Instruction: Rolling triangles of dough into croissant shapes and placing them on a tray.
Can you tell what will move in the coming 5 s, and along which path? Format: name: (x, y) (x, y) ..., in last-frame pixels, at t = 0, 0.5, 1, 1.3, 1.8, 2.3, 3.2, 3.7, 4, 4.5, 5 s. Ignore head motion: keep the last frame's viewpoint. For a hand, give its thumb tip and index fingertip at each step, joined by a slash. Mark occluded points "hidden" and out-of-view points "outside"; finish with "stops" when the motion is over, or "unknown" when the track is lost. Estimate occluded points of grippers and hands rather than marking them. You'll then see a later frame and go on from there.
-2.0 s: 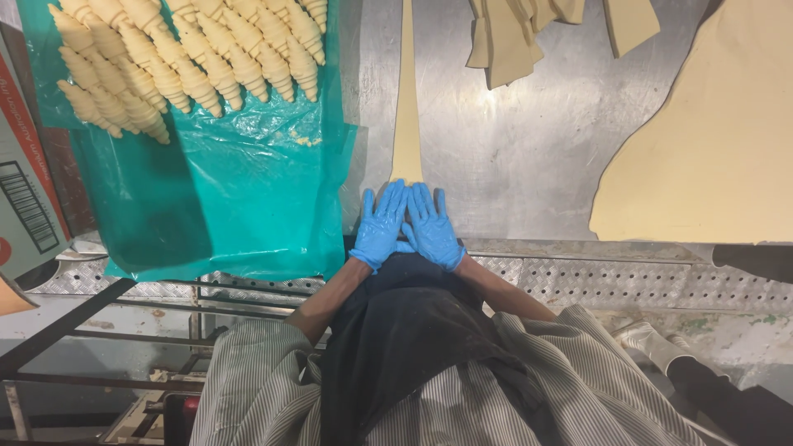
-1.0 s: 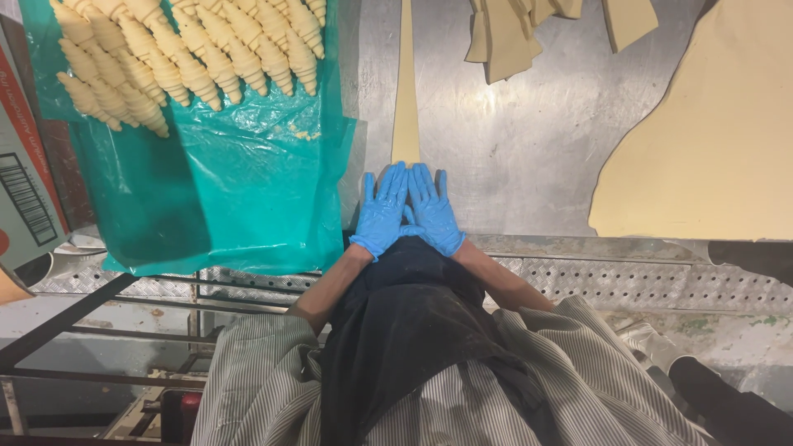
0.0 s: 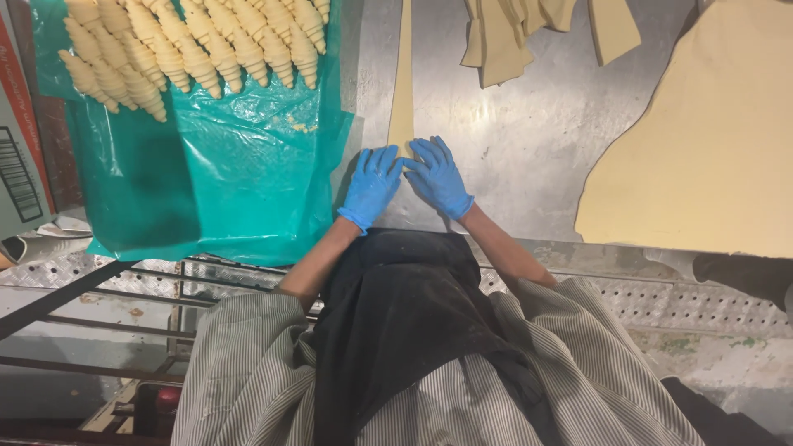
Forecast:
dough triangle rolled into a croissant: (401, 134) (402, 129) (403, 130) (405, 129) (404, 126) (406, 125) (457, 162) (477, 187) (483, 197) (486, 199) (487, 205)
left hand: (397, 180)/(400, 157) (394, 168)/(397, 149) (396, 164)/(398, 151) (397, 161)/(402, 147) (400, 156)/(404, 139) (401, 155)/(409, 131) (444, 158)/(456, 142) (465, 189)/(477, 161) (470, 201)/(484, 170) (476, 215)/(486, 183) (474, 217)/(486, 187)
right hand: (406, 174)/(404, 159) (405, 168)/(405, 153) (404, 168)/(405, 148) (404, 164)/(404, 145) (405, 157)/(405, 139) (408, 153)/(412, 136) (456, 172)/(461, 110) (482, 203)/(493, 131) (487, 215)/(498, 142) (491, 225)/(500, 151) (497, 225)/(509, 148)

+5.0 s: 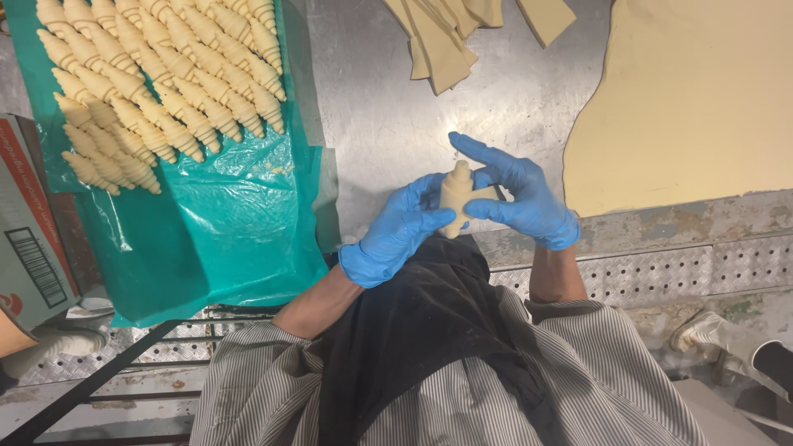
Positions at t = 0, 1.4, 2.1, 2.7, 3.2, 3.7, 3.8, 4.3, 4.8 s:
right hand: (468, 214)/(463, 142) (465, 211)/(463, 131) (468, 208)/(468, 132) (471, 211)/(474, 132) (469, 210)/(474, 133) (472, 209)/(479, 133) (470, 209)/(479, 133) (474, 206)/(485, 130) (477, 202)/(490, 126)

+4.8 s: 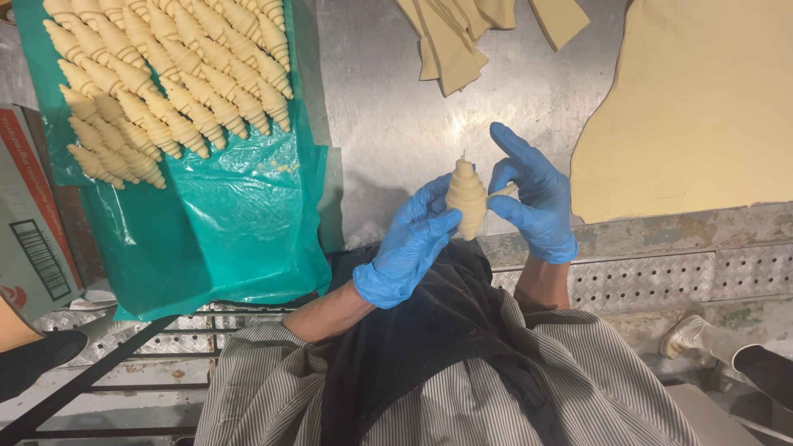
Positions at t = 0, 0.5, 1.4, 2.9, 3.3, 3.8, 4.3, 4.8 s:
dough triangle rolled into a croissant: (466, 198) (464, 198) (464, 200) (166, 164) (178, 174) stops
dough triangle rolled into a croissant: (497, 12) (497, 12) (497, 12) (497, 12) (482, 1) (494, 21) (428, 129) (416, 151)
flat dough triangle: (502, 12) (502, 12) (502, 12) (502, 12) outside (499, 21) (438, 130) (425, 142)
left hand: (452, 216)/(458, 184) (452, 219)/(456, 181) (444, 216)/(454, 185) (203, 162)/(160, 164) (384, 191)/(378, 195) (386, 186)/(385, 192) (453, 166)/(415, 104) (428, 173)/(414, 131)
right hand: (485, 209)/(501, 132) (483, 207)/(499, 133) (483, 206)/(490, 129) (502, 80)/(517, 61) (481, 25)/outside (492, 18)/outside (436, 93)/(428, 63) (422, 162)/(430, 123)

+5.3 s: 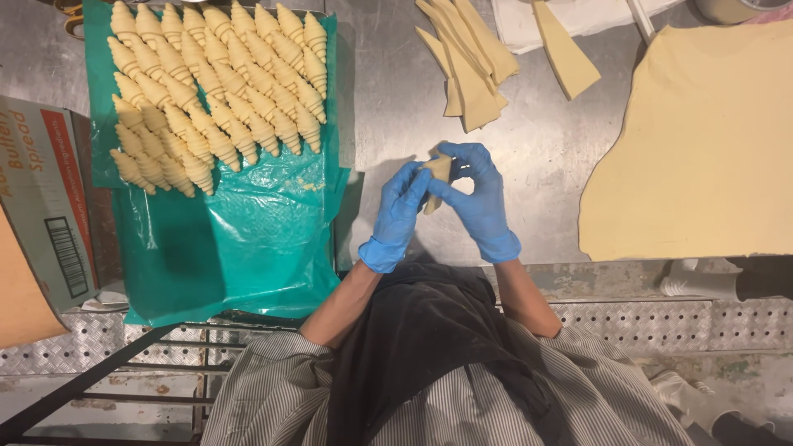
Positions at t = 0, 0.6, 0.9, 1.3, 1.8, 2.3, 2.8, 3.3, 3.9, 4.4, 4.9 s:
dough triangle rolled into a croissant: (435, 176) (423, 176) (420, 176) (380, 179) (361, 184) (389, 182) (395, 176) (390, 173) (392, 141) (395, 133) (401, 153)
flat dough triangle: (440, 170) (431, 173) (445, 173) (497, 127) (528, 37) (488, 64) stops
left hand: (425, 174)/(434, 173) (408, 176)/(420, 179) (404, 171)/(400, 156) (344, 183)/(350, 167) (347, 186)/(343, 166) (389, 193)/(372, 168) (397, 219)/(382, 208) (421, 239)/(399, 199) (423, 235)/(400, 193) (425, 227)/(402, 185) (415, 222)/(384, 182)
right hand: (431, 184)/(442, 148) (440, 175)/(445, 157) (470, 167)/(457, 158) (540, 122)/(526, 107) (493, 68)/(505, 56) (412, 146)/(384, 161) (387, 131)/(374, 136) (381, 137)/(372, 141) (381, 24)/(372, 37) outside unknown

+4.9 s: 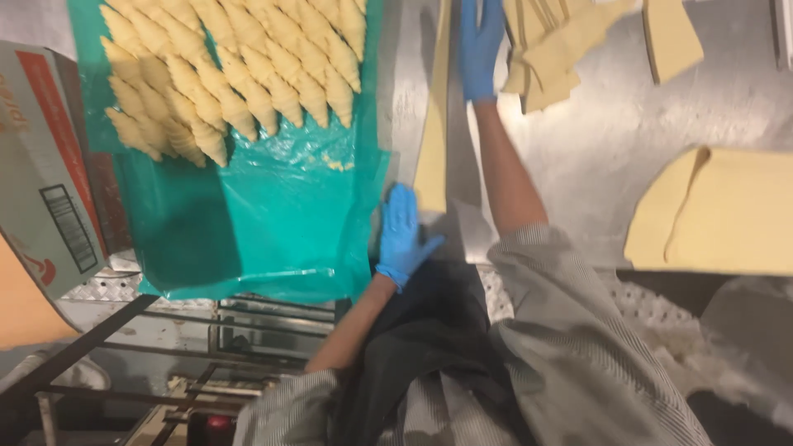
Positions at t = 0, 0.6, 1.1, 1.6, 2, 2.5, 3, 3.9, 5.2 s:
left hand: (442, 240)/(413, 193) (432, 264)/(402, 209) (433, 281)/(419, 221) (438, 266)/(423, 209) (435, 248)/(425, 202) (439, 255)/(424, 201) (437, 247)/(425, 192) (420, 198)/(423, 189) (426, 184)/(432, 166)

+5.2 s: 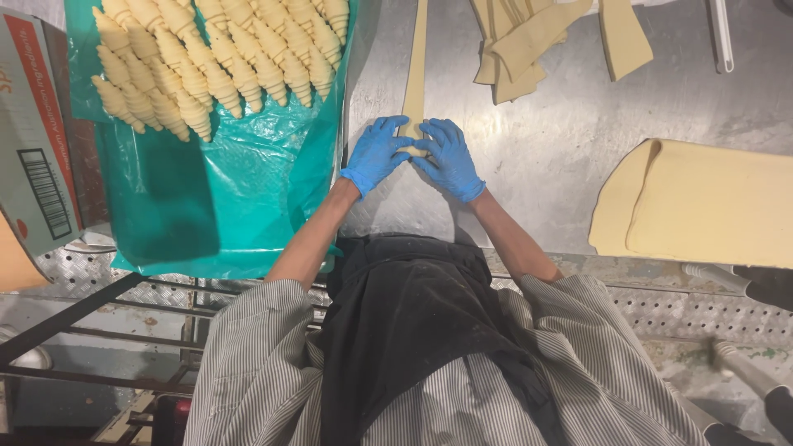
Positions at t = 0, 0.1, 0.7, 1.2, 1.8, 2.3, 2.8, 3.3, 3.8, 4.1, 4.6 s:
dough triangle rolled into a croissant: (413, 128) (413, 129) (426, 122) (438, 172) (458, 202) stops
left hand: (407, 159)/(412, 141) (411, 157)/(419, 130) (417, 122)/(425, 106) (428, 177)/(437, 147) (449, 211)/(460, 177) (448, 211)/(457, 177) (449, 213)/(462, 182) (451, 217)/(464, 186) (447, 216)/(459, 183) stops
right hand: (412, 162)/(417, 141) (413, 159)/(417, 143) (426, 133)/(440, 67) (442, 187)/(429, 113) (459, 219)/(442, 143) (463, 220)/(448, 144) (468, 222)/(454, 146) (472, 226)/(459, 148) stops

